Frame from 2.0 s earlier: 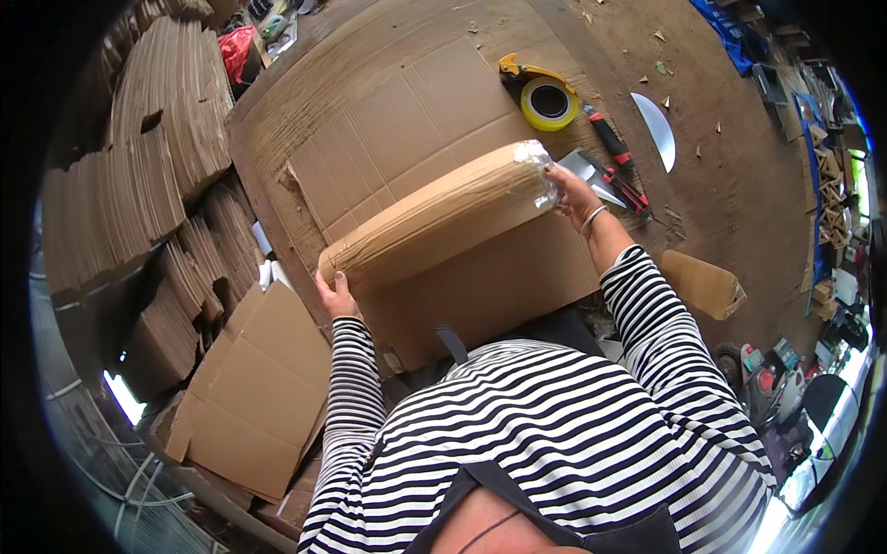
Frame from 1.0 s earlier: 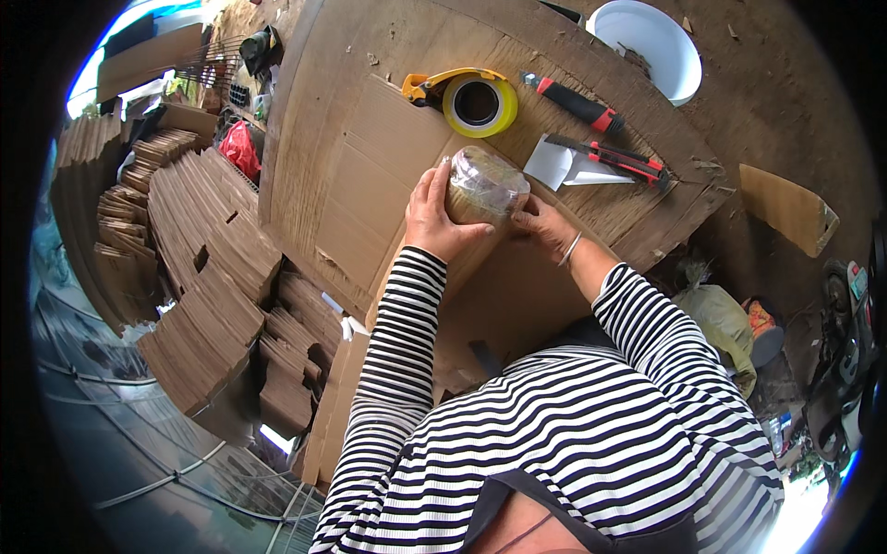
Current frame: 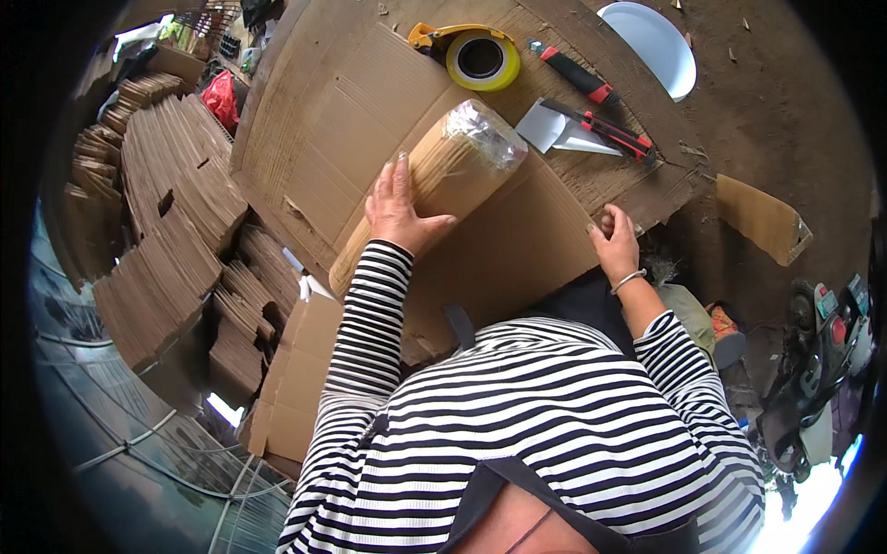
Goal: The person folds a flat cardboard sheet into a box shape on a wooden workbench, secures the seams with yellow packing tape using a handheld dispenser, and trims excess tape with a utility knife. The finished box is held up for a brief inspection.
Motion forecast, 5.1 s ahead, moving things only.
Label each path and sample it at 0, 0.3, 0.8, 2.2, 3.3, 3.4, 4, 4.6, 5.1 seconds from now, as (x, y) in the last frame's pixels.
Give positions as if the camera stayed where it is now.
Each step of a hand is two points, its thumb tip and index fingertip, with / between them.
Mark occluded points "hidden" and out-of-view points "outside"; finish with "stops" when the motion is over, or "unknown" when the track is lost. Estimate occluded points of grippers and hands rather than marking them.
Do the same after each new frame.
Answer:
brown paper-wrapped cylindrical package: (437, 187) (423, 190) (405, 203) (406, 209) (405, 212) (411, 210) (401, 223) (403, 223) (423, 261)
creased brown cardboard sheet: (446, 222) (439, 214) (445, 213) (447, 238) (378, 182) (376, 178) (364, 187) (351, 200) (382, 263)
left hand: (449, 221)/(403, 156) (447, 215)/(408, 156) (459, 203)/(417, 143) (525, 310)/(524, 284) (408, 257)/(409, 230) (409, 256)/(416, 240) (416, 262)/(414, 259) (423, 261)/(420, 255) (449, 288)/(444, 283)
right hand: (586, 229)/(604, 207) (583, 228)/(606, 211) (608, 216)/(609, 198) (469, 155)/(429, 132) (432, 195)/(412, 159) (426, 166)/(421, 141) (396, 86)/(392, 65) (347, 106)/(340, 101) (409, 244)/(391, 238)

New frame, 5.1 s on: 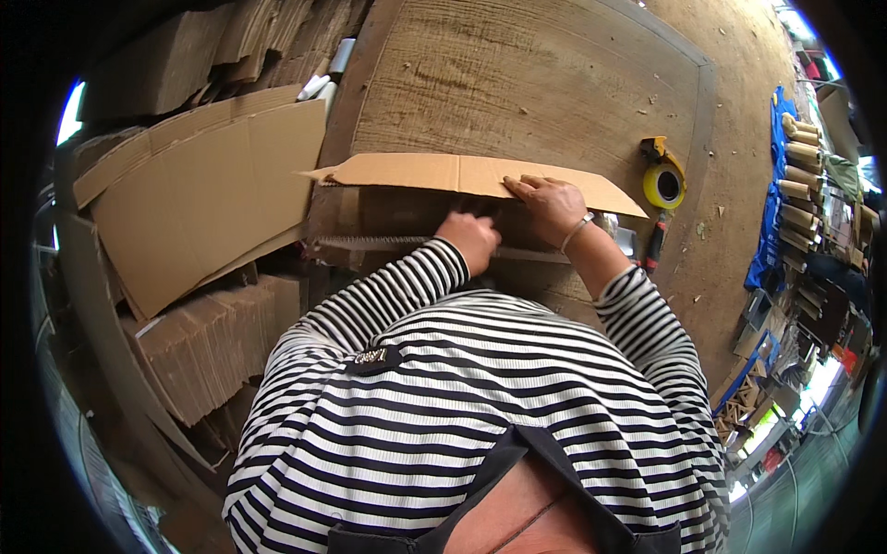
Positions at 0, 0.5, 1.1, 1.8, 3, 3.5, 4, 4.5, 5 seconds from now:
creased brown cardboard sheet: (478, 183) (479, 193) (477, 213) (526, 218) (463, 207) (474, 212) (485, 234) (523, 220) (534, 224)
yellow handheld tape dispenser: (663, 176) (663, 176) (663, 176) (663, 176) (663, 176) (663, 176) (663, 176) (663, 176) (638, 163)
left hand: (491, 253)/(483, 244) (470, 223)/(469, 185) (455, 247)/(453, 216) (491, 218)/(519, 186) (521, 238)/(519, 198) (449, 225)/(435, 206) (442, 273)/(438, 231) (540, 237)/(559, 197) (537, 243)/(561, 211)
right hand: (527, 206)/(513, 183) (553, 242)/(558, 204) (565, 246)/(565, 222) (553, 224)/(557, 211) (598, 240)/(601, 196) (608, 241)/(608, 196) (590, 245)/(590, 205) (596, 209)/(596, 185) (650, 170)/(651, 165)

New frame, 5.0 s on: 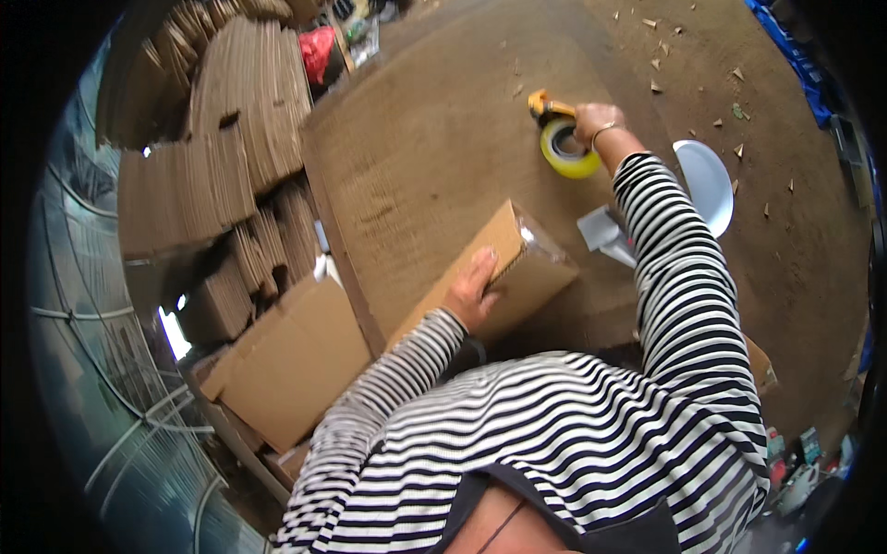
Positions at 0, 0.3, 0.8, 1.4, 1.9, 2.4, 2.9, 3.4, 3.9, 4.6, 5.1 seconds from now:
creased brown cardboard sheet: (478, 284) (479, 290) (478, 284) (461, 281) (451, 282) (463, 294) (482, 297) (495, 301) (493, 301) (463, 306) (467, 311)
yellow handheld tape dispenser: (564, 136) (603, 203) (572, 275) (549, 271) (543, 272) (556, 284) (558, 300) (559, 292) (576, 289) (569, 275) (566, 306)
left hand: (498, 295)/(494, 257) (506, 290)/(500, 254) (518, 277)/(513, 252) (523, 232)/(532, 248) (514, 229)/(528, 244) (485, 196)/(499, 216) (504, 200)/(502, 207) (529, 212)/(521, 212) (538, 224)/(539, 201) (538, 267)/(529, 228) (537, 253)/(515, 218)
right hand: (583, 130)/(585, 122) (617, 224)/(609, 188) (570, 297)/(593, 272) (558, 298)/(565, 257) (555, 307)/(543, 250) (565, 319)/(552, 268) (566, 338)/(554, 283) (568, 325)/(562, 272) (587, 316)/(579, 275) (582, 294)/(578, 253) (564, 314)/(562, 262)

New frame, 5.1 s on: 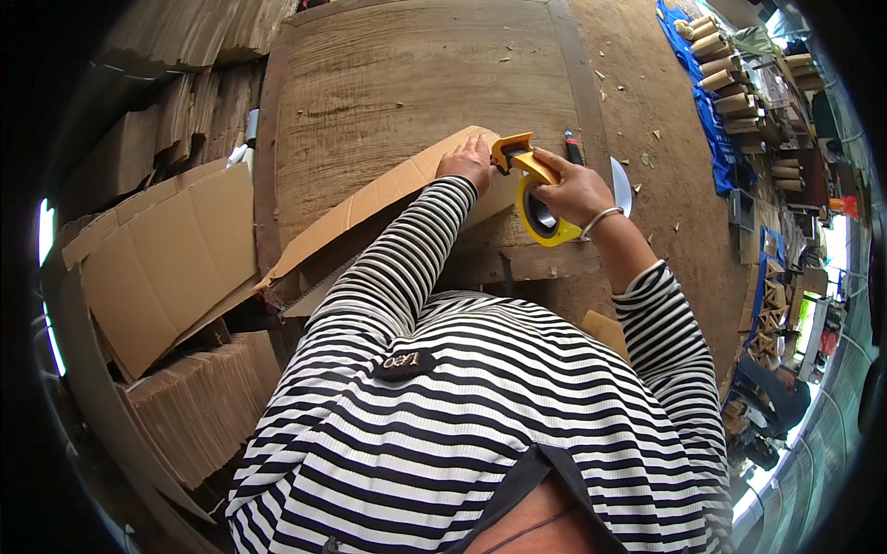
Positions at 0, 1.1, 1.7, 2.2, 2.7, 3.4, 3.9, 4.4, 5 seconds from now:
creased brown cardboard sheet: (402, 215) (430, 213) (441, 209) (442, 209) (408, 210) (406, 242) (411, 229) (401, 228) (411, 216)
yellow handheld tape dispenser: (536, 187) (514, 212) (510, 214) (537, 207) (546, 232) (510, 183) (518, 220) (506, 262) (492, 253)
left hand: (492, 167)/(479, 136) (483, 161)/(467, 134) (492, 157)/(470, 136) (504, 161)/(480, 136) (420, 199)/(402, 173) (423, 226)/(408, 202) (438, 197)/(441, 194) (400, 173)/(407, 179) (404, 144)/(401, 151)
right hand: (538, 190)/(538, 154) (518, 243)/(519, 209) (516, 236)/(514, 216) (537, 213)/(563, 199) (545, 236)/(572, 217) (510, 197)/(535, 164) (530, 249)/(542, 208) (530, 299)/(524, 247) (511, 294)/(510, 236)

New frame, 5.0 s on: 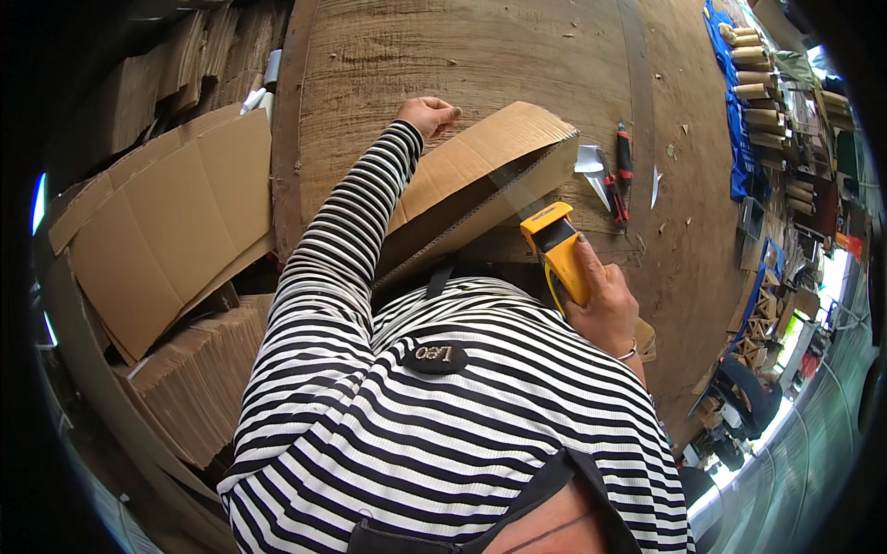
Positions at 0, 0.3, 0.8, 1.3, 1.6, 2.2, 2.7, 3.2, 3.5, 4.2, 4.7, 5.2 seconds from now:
yellow handheld tape dispenser: (557, 251) (539, 249) (531, 245) (520, 241) (517, 235) (514, 225) (537, 244) (543, 277) (517, 239) (511, 232) (534, 217) (535, 220)
left hand: (460, 108)/(455, 115) (450, 113)/(445, 120) (454, 121)/(449, 127) (466, 148)/(459, 150) (454, 152)/(444, 141) (483, 201)/(476, 155) (480, 178)/(468, 147) (469, 178)/(464, 148) (467, 180)/(465, 149) (492, 174)/(470, 153) (492, 172)/(471, 140) (476, 132)/(464, 132)
right hand: (568, 293)/(582, 241) (550, 291)/(562, 236) (545, 287)/(553, 234) (529, 275)/(535, 227) (527, 271)/(532, 224) (522, 258)/(529, 216) (547, 277)/(553, 236) (546, 306)/(553, 276) (521, 268)/(522, 235) (514, 244)/(519, 230) (537, 224)/(564, 218) (537, 226)/(556, 220)

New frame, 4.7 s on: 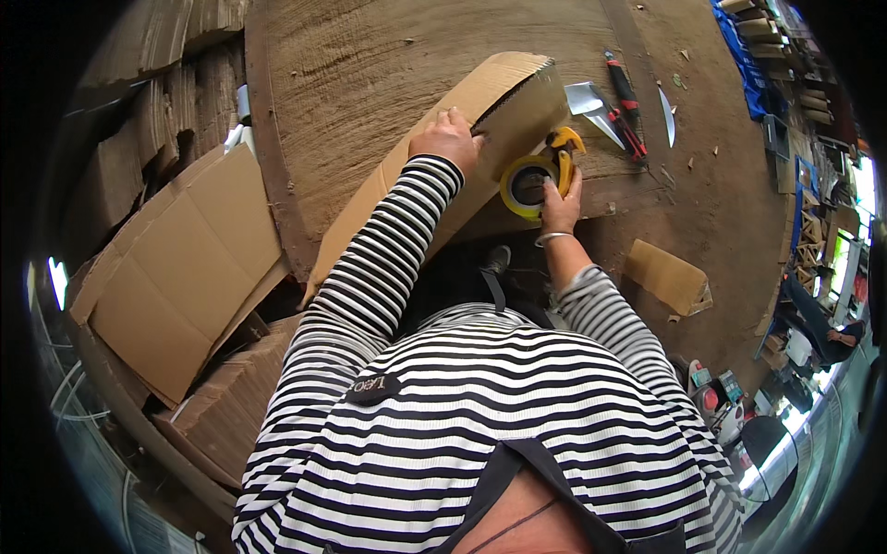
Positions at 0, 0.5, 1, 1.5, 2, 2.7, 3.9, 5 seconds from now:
creased brown cardboard sheet: (443, 159) (441, 151) (424, 168) (437, 191) (437, 191) (466, 165) (466, 180) (446, 176)
yellow handheld tape dispenser: (542, 173) (544, 177) (556, 185) (539, 252) (526, 305) (491, 231) (524, 248) (532, 253)
left hand: (476, 135)/(446, 109) (450, 101)/(444, 106) (385, 222)/(366, 190) (436, 214)/(453, 208) (372, 185)/(380, 187) (374, 117)/(374, 124) (418, 140)/(414, 152) (431, 194)/(416, 166)
right hand: (546, 179)/(576, 166) (547, 181)/(567, 171) (562, 193)/(588, 166) (551, 274)/(564, 248) (552, 330)/(543, 305) (524, 268)/(502, 214) (541, 275)/(535, 243) (548, 281)/(541, 250)

